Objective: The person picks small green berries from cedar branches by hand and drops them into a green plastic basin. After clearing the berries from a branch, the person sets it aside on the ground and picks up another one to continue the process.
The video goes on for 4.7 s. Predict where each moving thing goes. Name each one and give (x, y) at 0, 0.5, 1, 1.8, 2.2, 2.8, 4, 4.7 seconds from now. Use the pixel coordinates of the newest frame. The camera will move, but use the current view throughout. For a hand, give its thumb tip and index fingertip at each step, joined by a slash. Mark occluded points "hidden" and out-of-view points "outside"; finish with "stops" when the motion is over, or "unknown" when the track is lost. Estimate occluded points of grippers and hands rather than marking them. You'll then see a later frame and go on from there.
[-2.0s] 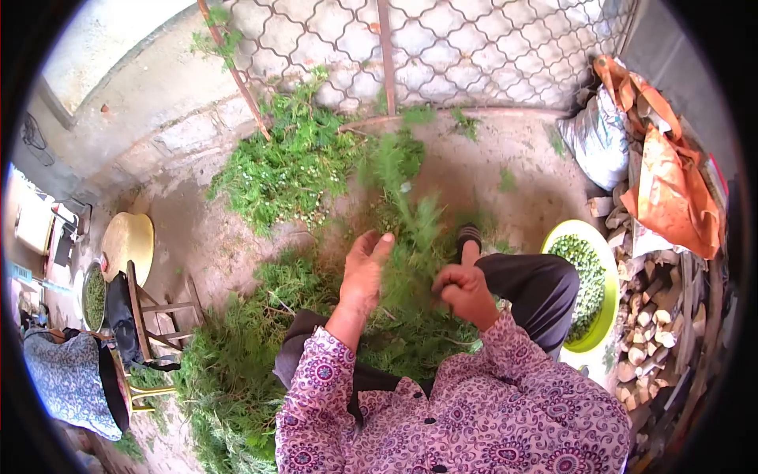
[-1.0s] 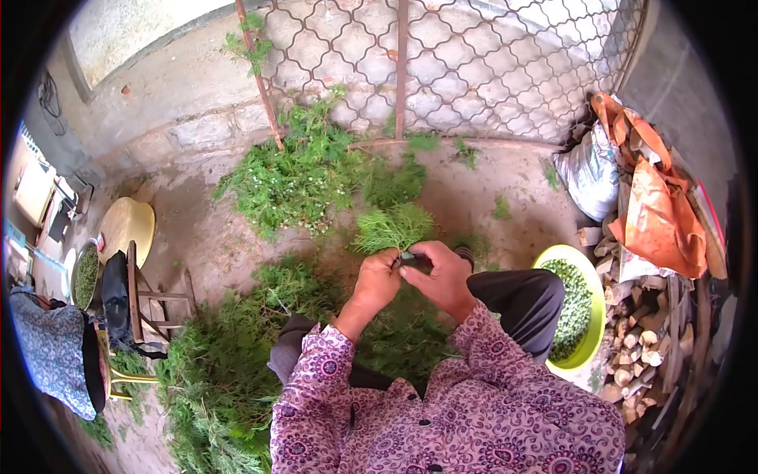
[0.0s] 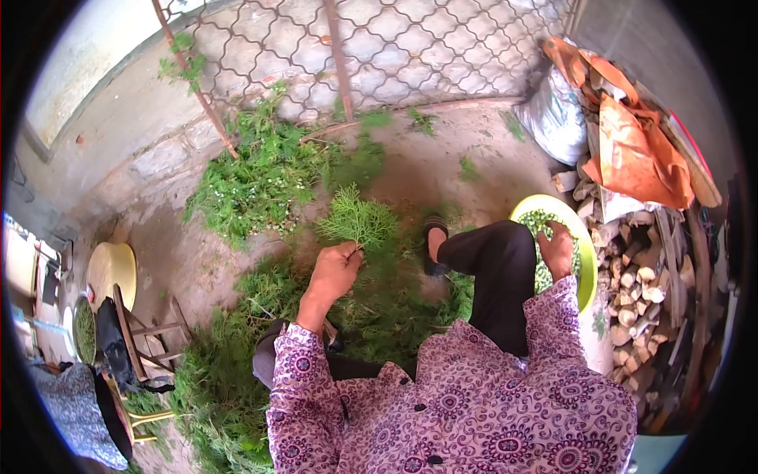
fan-shaped cedar sprig: (356, 222) (263, 241) (256, 402) hidden hidden hidden hidden hidden
left hand: (360, 253)/(354, 257) (264, 272)/(261, 273) (246, 383)/(240, 375) (290, 313)/(284, 293) (310, 261)/(306, 250) (356, 260)/(353, 259) (329, 256)/(322, 256) (345, 260)/(345, 265)
right hand: (541, 233)/(549, 222) (543, 243)/(550, 233) (541, 253)/(547, 244) (531, 236)/(536, 225) (444, 206)/(442, 195) (379, 238)/(389, 237) (380, 247)/(378, 244) (388, 251)/(384, 247)

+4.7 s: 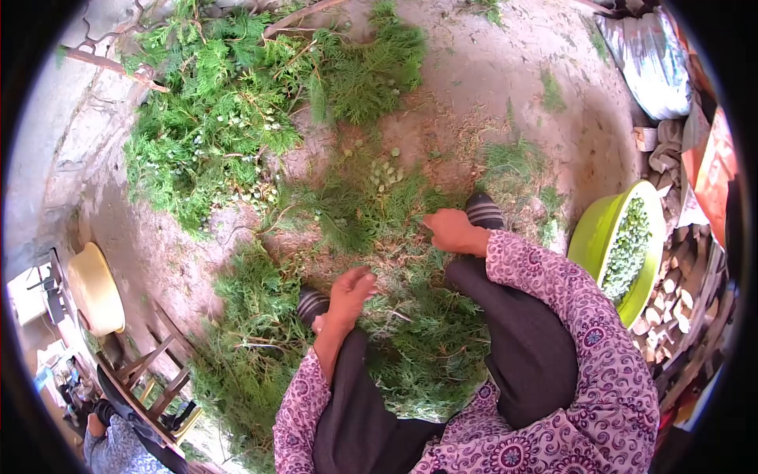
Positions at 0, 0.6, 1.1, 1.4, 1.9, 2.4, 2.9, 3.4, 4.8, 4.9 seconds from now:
tiny cedar twig: hidden (397, 269) (398, 275) (408, 278) hidden hidden hidden hidden hidden hidden
left hand: (372, 276)/(370, 268) (399, 279)/(398, 275) (404, 287)/(402, 290) (407, 308)/(406, 313) (404, 324)/(402, 300) (404, 319)/(402, 298) (403, 311)/(399, 292) stops
right hand: (437, 236)/(430, 226) (406, 275)/(400, 265) (406, 283)/(400, 275) (417, 273)/(413, 273) (448, 196)/(448, 190) (450, 185)/(449, 179) (440, 155)/(441, 148) (448, 149)/(445, 145) (402, 181)/(403, 166) (407, 187)/(405, 174)

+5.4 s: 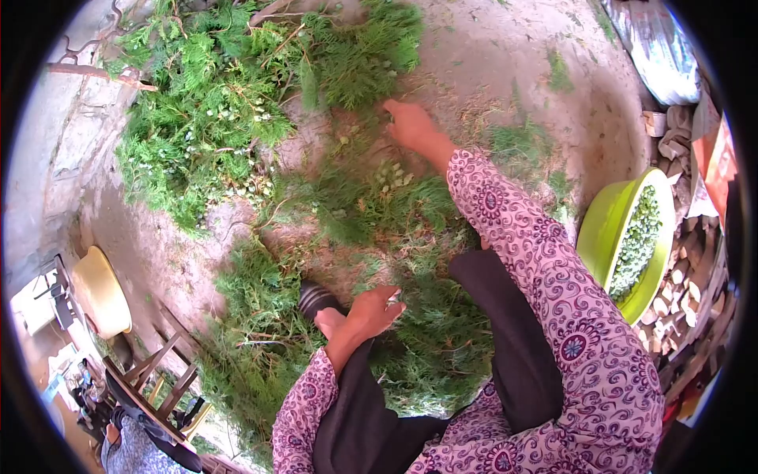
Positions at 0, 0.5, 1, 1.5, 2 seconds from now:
right hand: (387, 125)/(389, 110) (587, 141)/(591, 130) (566, 163)/(566, 148) (422, 211)/(419, 202) (427, 221)/(421, 215)

